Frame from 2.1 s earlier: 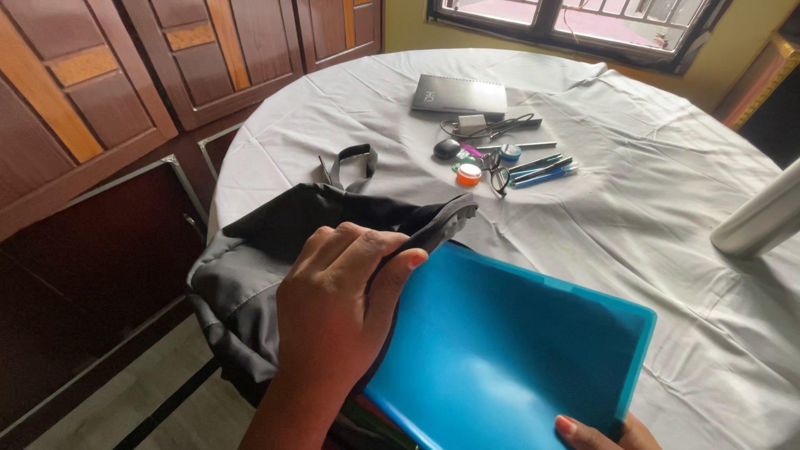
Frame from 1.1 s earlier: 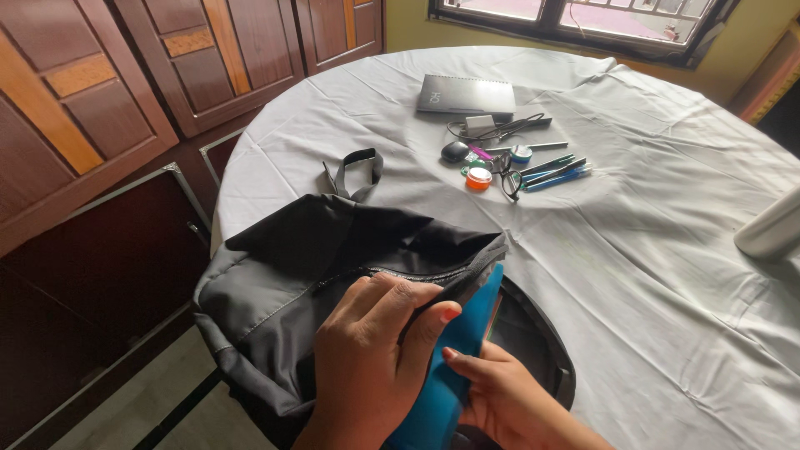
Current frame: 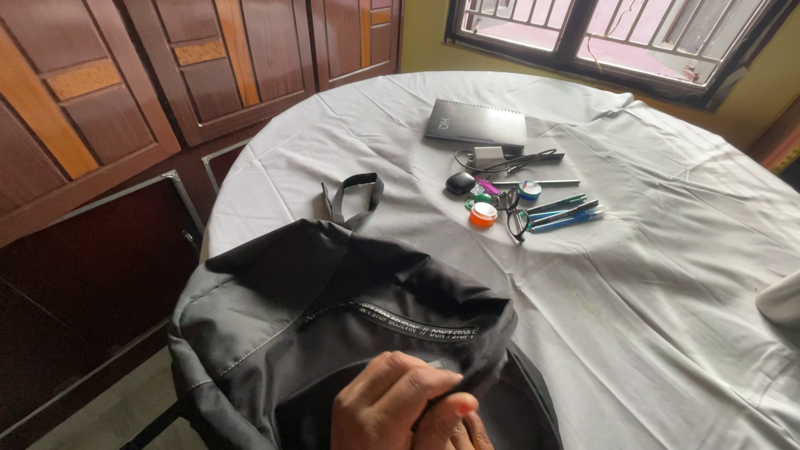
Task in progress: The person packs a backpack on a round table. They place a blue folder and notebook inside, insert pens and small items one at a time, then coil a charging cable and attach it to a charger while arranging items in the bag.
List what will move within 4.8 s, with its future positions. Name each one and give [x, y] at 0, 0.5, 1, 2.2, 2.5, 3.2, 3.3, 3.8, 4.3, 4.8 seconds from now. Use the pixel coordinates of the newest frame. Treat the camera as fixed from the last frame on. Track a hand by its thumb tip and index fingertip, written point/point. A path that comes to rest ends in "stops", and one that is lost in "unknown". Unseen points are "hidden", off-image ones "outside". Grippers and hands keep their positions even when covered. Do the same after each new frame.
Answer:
black spiral notebook: [476, 124] [476, 124] [476, 124] [488, 121] [484, 122] [435, 67] [416, 109] [435, 304] [449, 333] [559, 355]
black and gray backpack: [350, 344] [373, 319] [373, 319] [373, 319] [373, 319] [373, 319] [373, 319] [373, 319] [373, 319] [354, 369]
left hand: [469, 395]/[447, 382] [441, 367]/[433, 329] [453, 350]/[441, 339] [464, 148]/[458, 112] [447, 134]/[455, 117] [396, 124]/[369, 149] [366, 180]/[339, 210] [385, 390]/[386, 332] [427, 446]/[427, 375] outside
right hand: [415, 435]/[413, 408] [498, 388]/[490, 372] [445, 276]/[437, 256] [443, 289]/[436, 285] [447, 291]/[439, 286] [469, 273]/[463, 263] [470, 272]/[463, 263] [471, 290]/[468, 282] [497, 396]/[464, 362] [617, 391]/[604, 378]

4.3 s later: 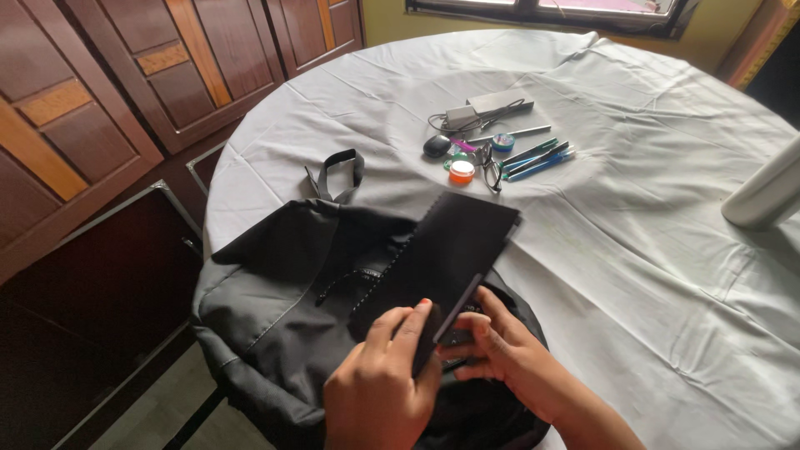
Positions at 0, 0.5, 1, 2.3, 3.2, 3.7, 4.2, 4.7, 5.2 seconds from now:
blue plastic folder: hidden hidden [352, 281] [352, 281] [352, 281] [352, 281] [394, 304] [384, 290] [377, 322]
black spiral notebook: [438, 269] [537, 276] [639, 332] hidden hidden hidden hidden hidden hidden
black and gray backpack: [344, 325] [370, 329] [381, 324] [246, 255] [312, 276] [337, 284] [345, 287] [342, 281] [319, 274]
left hand: [431, 359]/[423, 305] outside/[495, 404] [406, 323]/[409, 342] [320, 216]/[336, 205] [284, 232]/[307, 217] [236, 229]/[253, 210] [255, 185]/[276, 168] [244, 236]/[260, 217] [256, 235]/[273, 218]
right hand: [485, 313]/[457, 294] [587, 295]/[577, 287] [680, 316]/[660, 312] [362, 284]/[368, 264] [326, 242]/[316, 250] [361, 356]/[380, 342] [378, 414]/[361, 377] [365, 403]/[354, 352] [360, 262]/[366, 251]

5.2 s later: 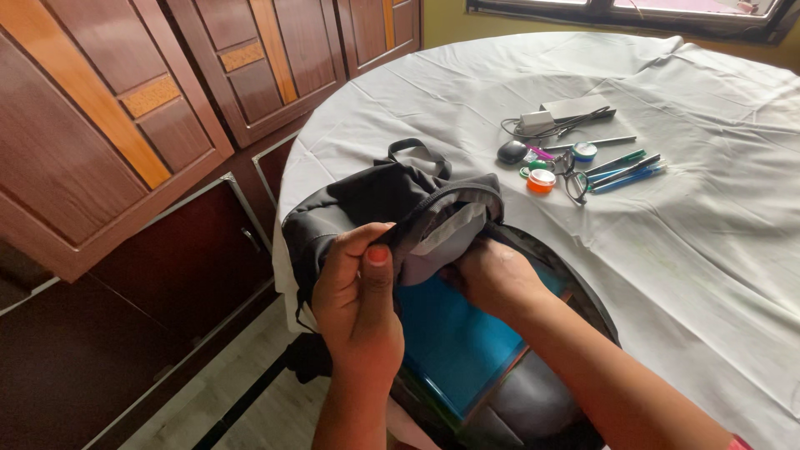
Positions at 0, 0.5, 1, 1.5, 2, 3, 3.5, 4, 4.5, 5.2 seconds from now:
black and gray backpack: [444, 294] [444, 304] [465, 301] [438, 294] [463, 289] [457, 292] [456, 298] [459, 287] [458, 291] [452, 300]
left hand: [382, 248]/[394, 230] [404, 237]/[419, 223] [377, 216]/[389, 201] [325, 225]/[309, 220] [460, 307]/[445, 241] [384, 253]/[390, 243] [457, 275]/[461, 226] [489, 216]/[445, 147] [475, 262]/[452, 202] [501, 281]/[467, 226]
right hand: [444, 275]/[449, 263] [453, 267]/[455, 248] [466, 265]/[464, 246] [471, 269]/[460, 246] [449, 288]/[442, 240] [479, 260]/[467, 216] [501, 249]/[492, 214] [509, 255]/[511, 212] stops

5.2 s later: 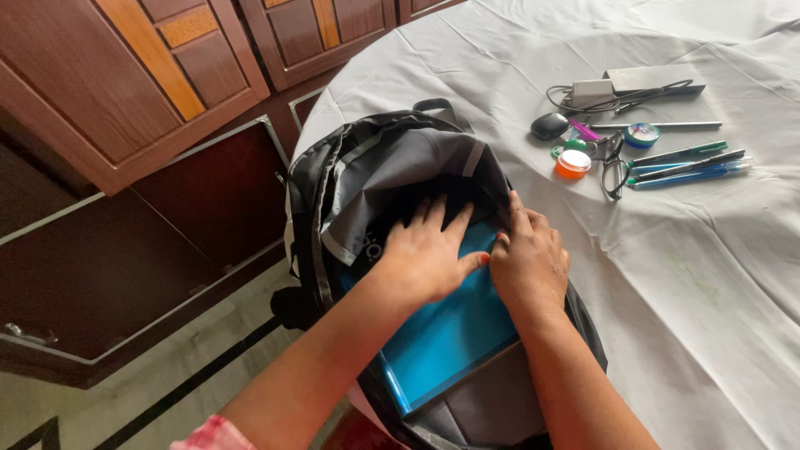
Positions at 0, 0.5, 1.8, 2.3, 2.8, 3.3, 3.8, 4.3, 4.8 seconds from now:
blue plastic folder: [448, 325] [436, 281] [453, 298] [424, 277] [422, 271] [431, 280] [450, 280] stops
black and gray backpack: [431, 275] [427, 276] [440, 286] [432, 281] [424, 284] [435, 280] [436, 272] [432, 273] [400, 175]
left hand: [490, 265]/[467, 199] [472, 363]/[494, 299] [527, 413]/[498, 339] [443, 327]/[492, 289] [446, 324]/[484, 283] [487, 372]/[475, 314] [319, 285]/[276, 251] [290, 277]/[258, 248] [397, 301]/[376, 240]
right hand: [502, 239]/[516, 192] [510, 233]/[521, 211] [566, 315]/[540, 250] [561, 293]/[538, 257] [452, 318]/[449, 310] [501, 259]/[505, 238] [370, 348]/[358, 310] [365, 365]/[340, 314] [473, 263]/[464, 238]

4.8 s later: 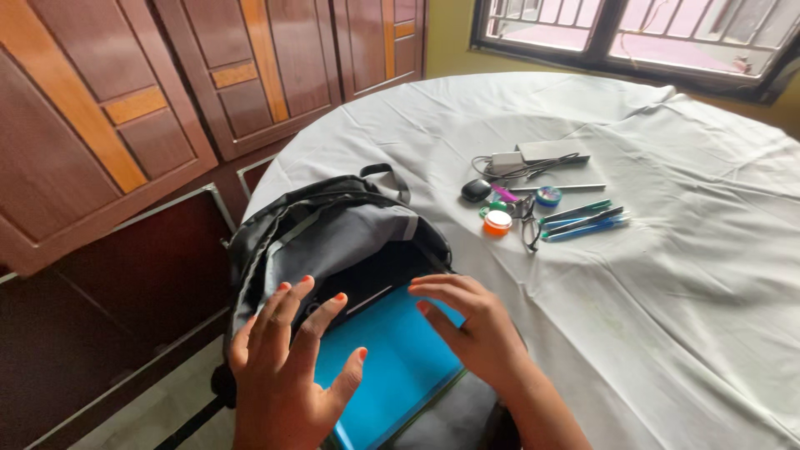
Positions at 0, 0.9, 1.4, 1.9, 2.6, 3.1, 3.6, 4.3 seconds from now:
black pen with green tip: [582, 222] [582, 222] [582, 222] [582, 222] [579, 240] [625, 213] [566, 213] [529, 211]
left hand: [359, 356]/[337, 300] [528, 216]/[516, 170] [523, 231]/[503, 187] [524, 218]/[495, 188] [521, 213]/[494, 187] [521, 209]/[494, 185] [533, 207]/[518, 186] [526, 189]/[518, 162]
right hand: [425, 314]/[416, 292] [572, 257]/[562, 253] [547, 252]/[544, 251] [560, 225]/[579, 197] [584, 241]/[577, 224] [606, 205]/[617, 191] [582, 212]/[614, 199] [516, 237]/[529, 213]

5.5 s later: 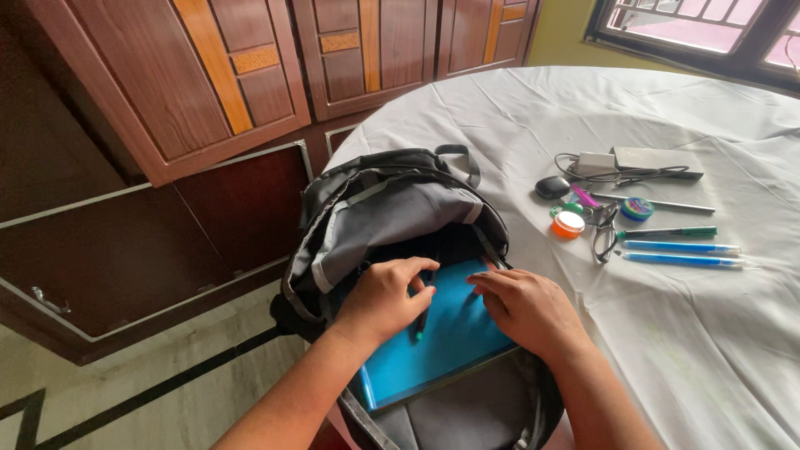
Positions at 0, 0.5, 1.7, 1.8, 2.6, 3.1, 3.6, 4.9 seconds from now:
blue plastic folder: [444, 340] [444, 340] [413, 326] [410, 328] [409, 320] [409, 319] [413, 320] [420, 318]
black pen with green tip: [424, 306] [462, 282] [501, 262] [506, 271] [418, 419] [426, 391] [424, 386] [398, 380]
left hand: [438, 293]/[437, 263] [445, 303]/[447, 282] [356, 404]/[356, 392] [354, 415]/[357, 394] [374, 391]/[365, 362] [377, 395]/[370, 369] [381, 401]/[393, 377] [388, 401]/[374, 377]
right hand: [483, 294]/[468, 276] [487, 284]/[484, 248] [535, 294]/[543, 283] [541, 306]/[550, 297] [478, 433]/[488, 428] [437, 407]/[450, 414] [428, 401]/[446, 402] [402, 404]/[429, 389]

